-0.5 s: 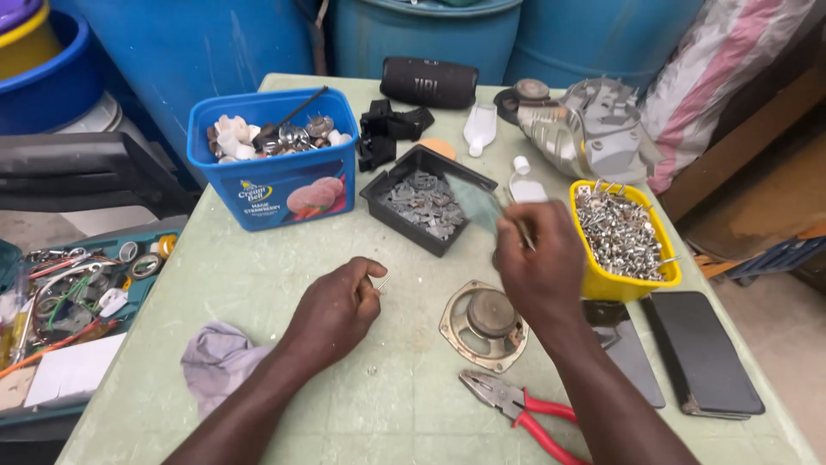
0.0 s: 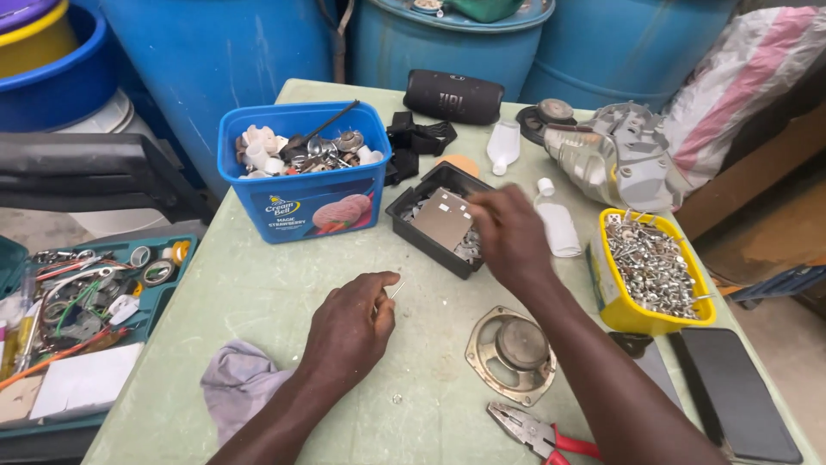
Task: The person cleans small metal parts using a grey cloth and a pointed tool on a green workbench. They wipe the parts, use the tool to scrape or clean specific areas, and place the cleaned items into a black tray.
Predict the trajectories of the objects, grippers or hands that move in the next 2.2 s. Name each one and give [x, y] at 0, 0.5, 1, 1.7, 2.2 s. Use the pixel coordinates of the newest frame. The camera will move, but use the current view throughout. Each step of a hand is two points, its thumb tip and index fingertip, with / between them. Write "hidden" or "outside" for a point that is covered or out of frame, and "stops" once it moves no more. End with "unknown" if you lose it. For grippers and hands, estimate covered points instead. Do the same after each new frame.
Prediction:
grey cloth: [241, 385] [241, 385] [263, 394] [406, 394] [427, 397]
thin pointed metal tool: [570, 298] [580, 332] [580, 392] [579, 464] [573, 456]
small metal pin: [392, 291] [418, 260] [441, 232] stops
left hand: [387, 306]/[396, 283] [436, 213]/[435, 213] [274, 421]/[278, 391] [392, 434]/[415, 392] [458, 464]/[469, 421]
right hand: [471, 213]/[466, 209] [553, 320]/[545, 308] unknown

